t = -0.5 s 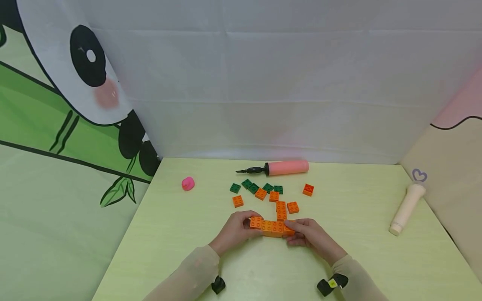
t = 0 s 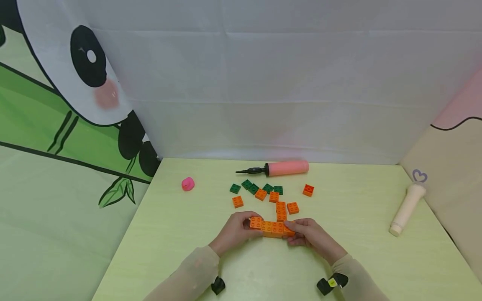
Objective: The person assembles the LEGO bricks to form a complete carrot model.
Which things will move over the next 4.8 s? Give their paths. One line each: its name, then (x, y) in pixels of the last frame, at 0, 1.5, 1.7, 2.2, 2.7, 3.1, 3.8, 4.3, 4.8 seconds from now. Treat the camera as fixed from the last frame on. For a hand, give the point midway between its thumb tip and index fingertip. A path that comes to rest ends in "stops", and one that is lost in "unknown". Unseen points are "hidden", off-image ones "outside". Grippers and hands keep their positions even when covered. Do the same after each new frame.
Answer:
orange square LEGO brick: (293, 208) (293, 208) (293, 208) (293, 208) (293, 208) (294, 209) (285, 204) (271, 217) (270, 219)
right hand: (277, 225) (287, 213) (290, 210) (287, 206) (285, 208) (285, 208) (275, 204) (262, 219) (260, 222)

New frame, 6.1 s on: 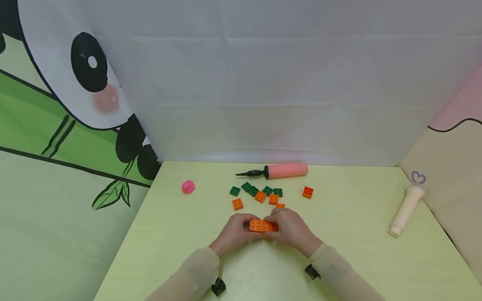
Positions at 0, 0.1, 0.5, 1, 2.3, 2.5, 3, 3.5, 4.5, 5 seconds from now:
orange square LEGO brick: (307, 192) (307, 192) (307, 192) (307, 192) (307, 190) (307, 191) (301, 194) (290, 203) (280, 223) (276, 229)
right hand: (255, 228) (256, 228) (256, 228) (256, 226) (297, 189) (297, 188) (290, 191) (280, 203) (268, 223) (266, 228)

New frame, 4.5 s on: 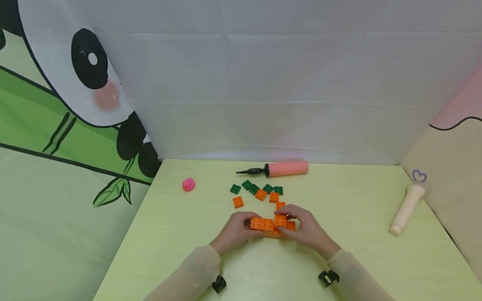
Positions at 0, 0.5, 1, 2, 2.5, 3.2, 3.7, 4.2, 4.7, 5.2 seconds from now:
right hand: (269, 221) (267, 226) (267, 228) (266, 229) (265, 229) (265, 229) (268, 226) (268, 220) (273, 207) (273, 206)

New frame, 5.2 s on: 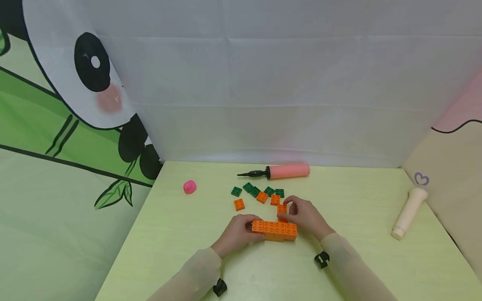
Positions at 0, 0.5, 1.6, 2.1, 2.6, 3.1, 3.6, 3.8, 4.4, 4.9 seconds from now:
orange square LEGO brick: (282, 218) (284, 217) (293, 213) (281, 210) (266, 222) stops
right hand: (274, 210) (275, 211) (282, 213) (270, 211) (255, 223) stops

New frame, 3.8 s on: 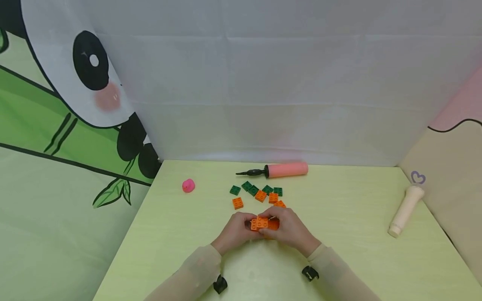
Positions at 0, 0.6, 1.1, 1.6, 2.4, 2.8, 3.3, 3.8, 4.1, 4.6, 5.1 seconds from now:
orange square LEGO brick: (280, 204) (280, 204) (280, 204) (280, 204) (280, 204) (279, 205) (282, 205) (278, 207) (271, 216) stops
right hand: (252, 223) (252, 224) (252, 223) (250, 221) (273, 199) (270, 206) (273, 206) (268, 207) (263, 218) stops

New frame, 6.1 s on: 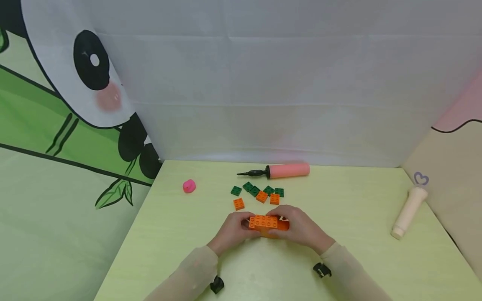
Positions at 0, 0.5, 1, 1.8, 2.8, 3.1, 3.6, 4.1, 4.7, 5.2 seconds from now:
orange square LEGO brick: (275, 199) (275, 199) (274, 201) (283, 205) (283, 223) stops
left hand: (255, 226) (254, 225) (254, 225) (254, 225) (254, 226) (254, 225) (254, 226) (253, 225) (240, 219) (236, 202)
right hand: (261, 223) (269, 198) (266, 200) (273, 205) (272, 223) stops

